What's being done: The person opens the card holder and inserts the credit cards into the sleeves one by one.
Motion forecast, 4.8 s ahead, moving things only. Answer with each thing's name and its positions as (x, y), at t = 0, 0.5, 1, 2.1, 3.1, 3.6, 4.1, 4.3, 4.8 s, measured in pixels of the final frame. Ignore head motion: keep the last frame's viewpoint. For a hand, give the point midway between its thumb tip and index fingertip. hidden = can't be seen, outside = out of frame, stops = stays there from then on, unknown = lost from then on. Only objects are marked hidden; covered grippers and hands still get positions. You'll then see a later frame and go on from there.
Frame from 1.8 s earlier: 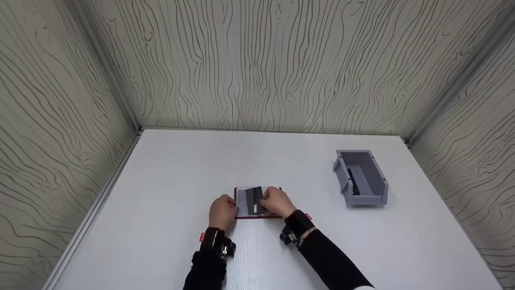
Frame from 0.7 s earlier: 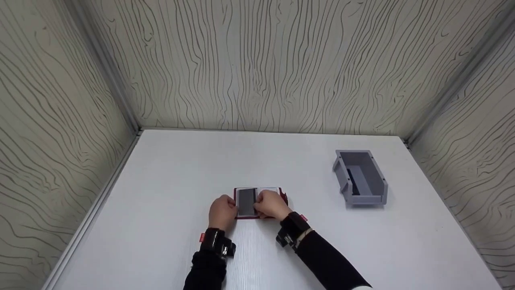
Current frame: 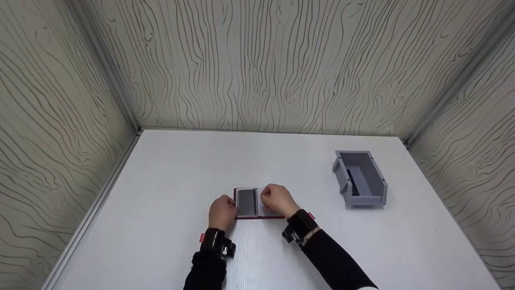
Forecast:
right hand: (269, 204) (275, 194) (277, 195) (277, 198) (277, 201) (273, 203) (266, 206) (263, 207) (259, 210)

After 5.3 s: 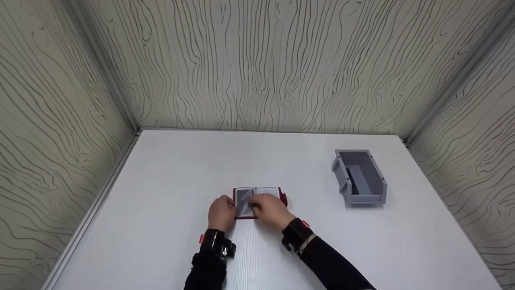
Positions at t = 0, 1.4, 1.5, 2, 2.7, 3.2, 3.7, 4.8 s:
right hand: (258, 212) (257, 212) (257, 211) (258, 212) (261, 207) (279, 198) (306, 188) (362, 178)

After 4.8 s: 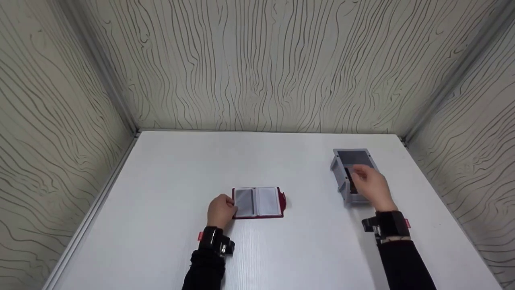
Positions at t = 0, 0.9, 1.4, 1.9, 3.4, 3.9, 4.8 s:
right hand: (360, 177) (360, 183) (360, 185) (360, 187) (361, 184) (361, 181) (358, 180)

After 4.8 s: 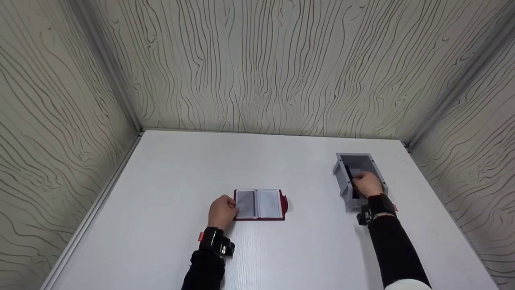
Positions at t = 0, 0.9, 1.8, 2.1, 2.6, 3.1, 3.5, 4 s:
black credit card: (352, 178) (351, 177) (354, 176) (361, 171) (363, 159) (345, 156) (319, 163) (294, 174)
right hand: (360, 185) (359, 182) (368, 181) (375, 177) (379, 168) (360, 167) (336, 174) (310, 185)

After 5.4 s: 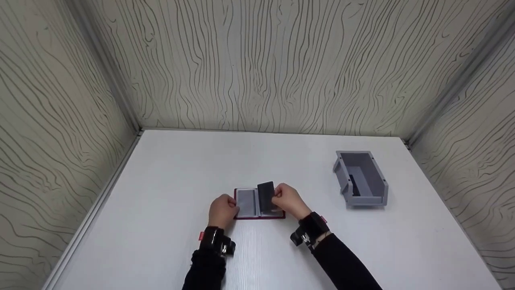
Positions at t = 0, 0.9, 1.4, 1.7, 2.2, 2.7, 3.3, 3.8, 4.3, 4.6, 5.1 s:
black credit card: (267, 197) (263, 199) (261, 201) (261, 201) (259, 201) (253, 202) (249, 202) stops
right hand: (282, 205) (279, 208) (277, 209) (277, 209) (274, 210) (268, 209) (263, 209) (262, 210) (266, 207) (270, 202) (275, 196)

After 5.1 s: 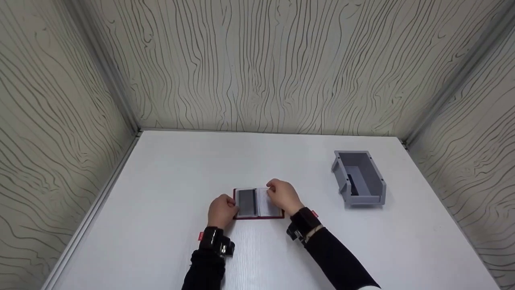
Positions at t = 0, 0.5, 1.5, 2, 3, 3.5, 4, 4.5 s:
right hand: (274, 195) (276, 197) (277, 200) (277, 200) (273, 204) (268, 206) (263, 207) (261, 208)

